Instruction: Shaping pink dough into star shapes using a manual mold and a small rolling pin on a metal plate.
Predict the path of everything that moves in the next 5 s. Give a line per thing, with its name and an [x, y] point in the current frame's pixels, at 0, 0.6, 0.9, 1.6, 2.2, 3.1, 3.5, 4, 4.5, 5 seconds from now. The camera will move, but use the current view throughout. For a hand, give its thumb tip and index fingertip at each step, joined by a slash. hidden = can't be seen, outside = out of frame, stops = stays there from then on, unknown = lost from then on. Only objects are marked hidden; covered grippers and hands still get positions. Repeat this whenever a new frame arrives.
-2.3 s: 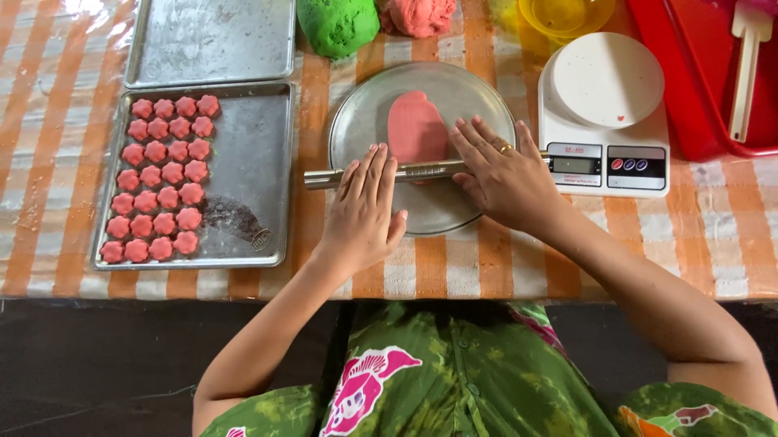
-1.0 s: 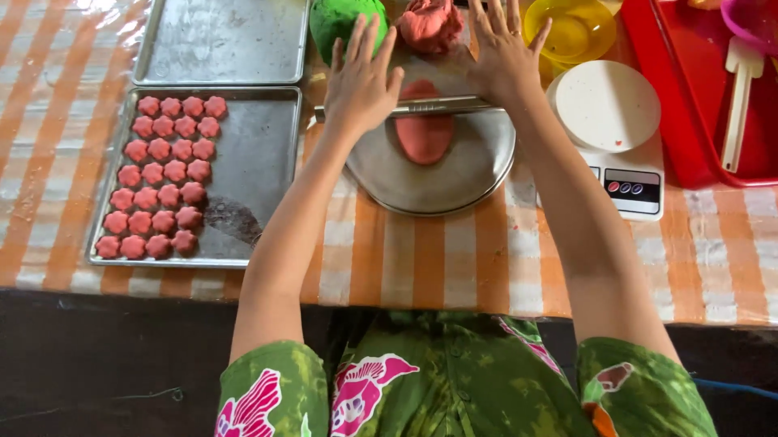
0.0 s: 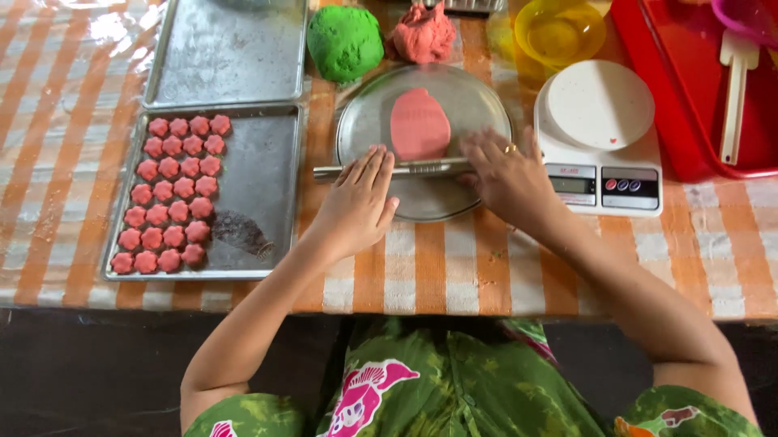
steel rolling pin: [425, 166] [437, 208] [438, 213] [439, 218] [429, 119] [427, 141] [429, 155] [430, 167] [431, 179] [434, 184]
left hand: [396, 200]/[391, 158] [428, 113]/[416, 88] [417, 114]/[401, 101] [420, 170]/[422, 153] [415, 106]/[404, 98] [410, 132]/[396, 101] [422, 193]/[399, 138] [417, 233]/[402, 161] [412, 242]/[405, 181] [413, 227]/[411, 182]
right hand: [464, 177]/[463, 141] [467, 207]/[470, 190] [468, 211]/[465, 191] [472, 217]/[462, 192] [454, 125]/[466, 116] [446, 118]/[450, 91] [447, 152]/[448, 115] [465, 175]/[450, 138] [478, 191]/[456, 164] [482, 195]/[456, 172]

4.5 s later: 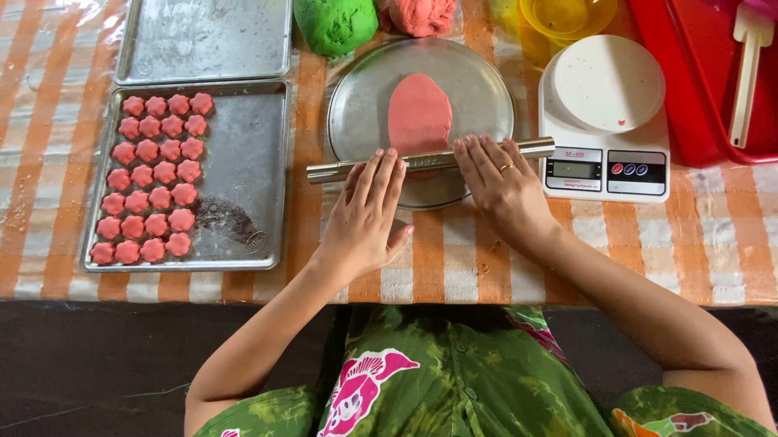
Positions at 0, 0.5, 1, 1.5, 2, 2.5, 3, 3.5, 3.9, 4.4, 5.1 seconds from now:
steel rolling pin: [430, 161] [433, 166] [714, 3] [713, 67] [456, 75] [423, 94] [431, 136] [424, 115] [430, 122] [434, 156] [427, 110]
round metal plate: [421, 123] [421, 123] [421, 123] [421, 123] [421, 123] [421, 123] [421, 156] stops
left hand: [409, 228]/[403, 164] [412, 213]/[409, 165] [461, 129]/[438, 79] [461, 120]/[442, 78] [407, 54]/[392, 21] [372, 72]/[394, 56] [376, 118]/[400, 68] [386, 64]/[374, 16] [393, 85]/[383, 46] [408, 180]/[388, 127] [380, 46]/[365, 4]
right hand: [480, 174]/[457, 145] [484, 178]/[457, 154] [712, 37]/outside [716, 57]/[703, 56] [477, 89]/[484, 68] [453, 80]/[458, 82] [448, 119]/[447, 100] [440, 64]/[460, 0] [438, 72]/[450, 30] [441, 160]/[442, 107] [433, 35]/outside

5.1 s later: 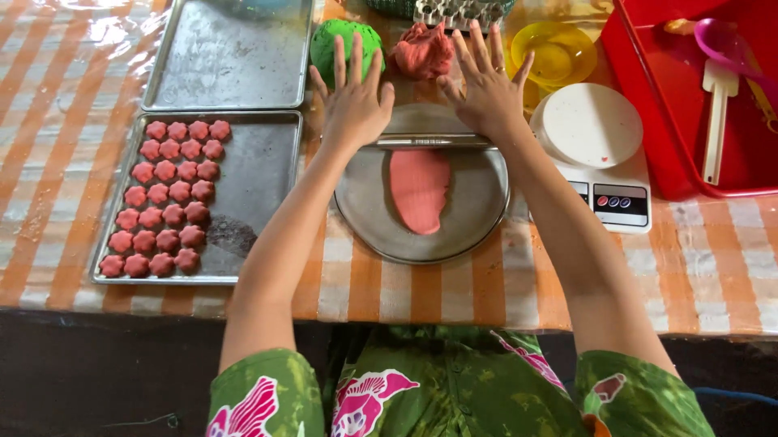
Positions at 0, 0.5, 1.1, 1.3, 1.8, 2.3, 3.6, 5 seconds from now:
steel rolling pin: [432, 141] [429, 168] [434, 206] [436, 217] [438, 240] [438, 244] [441, 252] hidden
round metal plate: [421, 183] [422, 208] [427, 202] stops
left hand: [390, 84]/[379, 48] [393, 123]/[388, 97] [418, 260]/[398, 189] [418, 308]/[399, 205] [417, 296]/[403, 246] [421, 300]/[399, 232] [413, 329]/[407, 250] [481, 114]/[490, 72]
right hand: [439, 76]/[455, 32] [436, 115]/[441, 86] [445, 197]/[447, 160] [447, 221]/[455, 176] [462, 303]/[462, 220] [463, 297]/[459, 217] [466, 263]/[444, 229] [687, 109]/[682, 97]

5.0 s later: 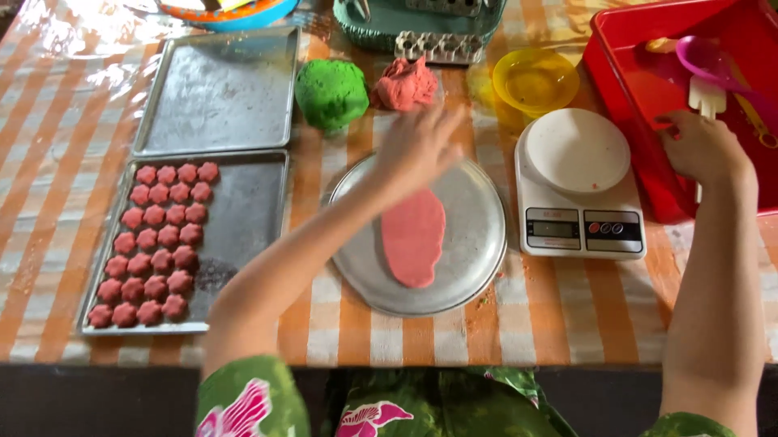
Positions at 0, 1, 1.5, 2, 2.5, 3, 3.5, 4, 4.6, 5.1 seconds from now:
metal star mold with black handle: [439, 47] [449, 133] [413, 226] stops
left hand: [457, 149]/[461, 109] [431, 115]/[418, 84] [402, 201]/[411, 186] [402, 214]/[396, 183] [399, 217]/[396, 184] [398, 217]/[395, 188] [410, 171]/[403, 128] [469, 181]/[485, 172] [449, 179]/[468, 168] [447, 182]/[465, 175]
right hand: [665, 132]/[660, 119] [629, 115]/[624, 73] [416, 217]/[387, 206] [406, 212]/[394, 210] [406, 213]/[393, 211] [421, 214]/[389, 211] [476, 150]/[445, 123] [477, 158]/[467, 151] [492, 182]/[477, 166] [443, 265]/[427, 220]

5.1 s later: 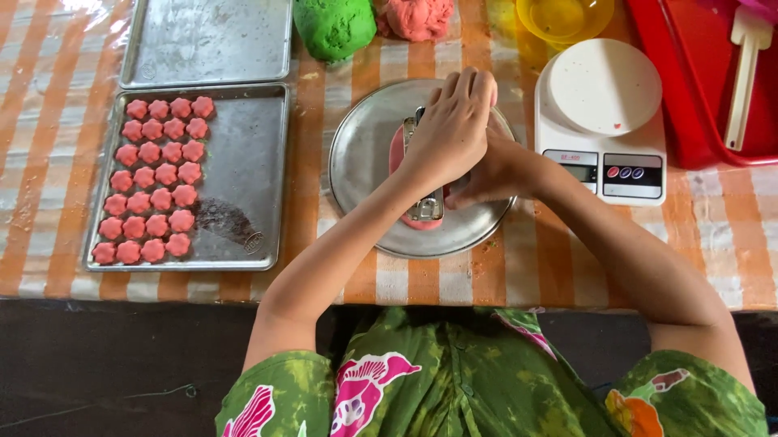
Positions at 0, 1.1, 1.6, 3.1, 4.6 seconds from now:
flattened pink dough: [397, 154] [397, 154] [397, 154] [397, 154] [390, 178]
left hand: [464, 116]/[485, 107] [476, 113]/[489, 109] [474, 113]/[489, 108] [484, 125]/[491, 121] [392, 152]/[415, 107]
right hand: [454, 207]/[438, 160] [450, 196]/[436, 127] [456, 171]/[447, 113] unknown

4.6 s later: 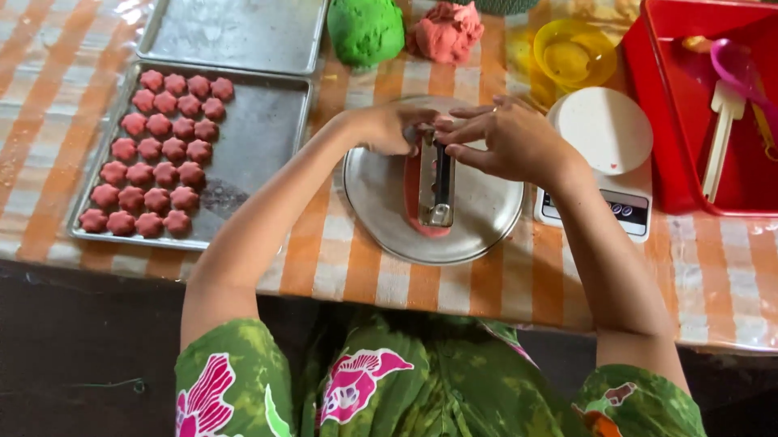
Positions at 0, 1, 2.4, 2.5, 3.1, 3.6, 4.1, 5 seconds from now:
flattened pink dough: [412, 185] [412, 181] [411, 202] [409, 199] [408, 204] [408, 233] [456, 273] [478, 41]
left hand: [414, 162]/[439, 123] [405, 141]/[417, 133] [411, 212]/[403, 202] [410, 214]/[404, 198] [413, 197]/[411, 186] [405, 233]/[404, 237] [466, 227]/[469, 255] [479, 22]/[464, 47]

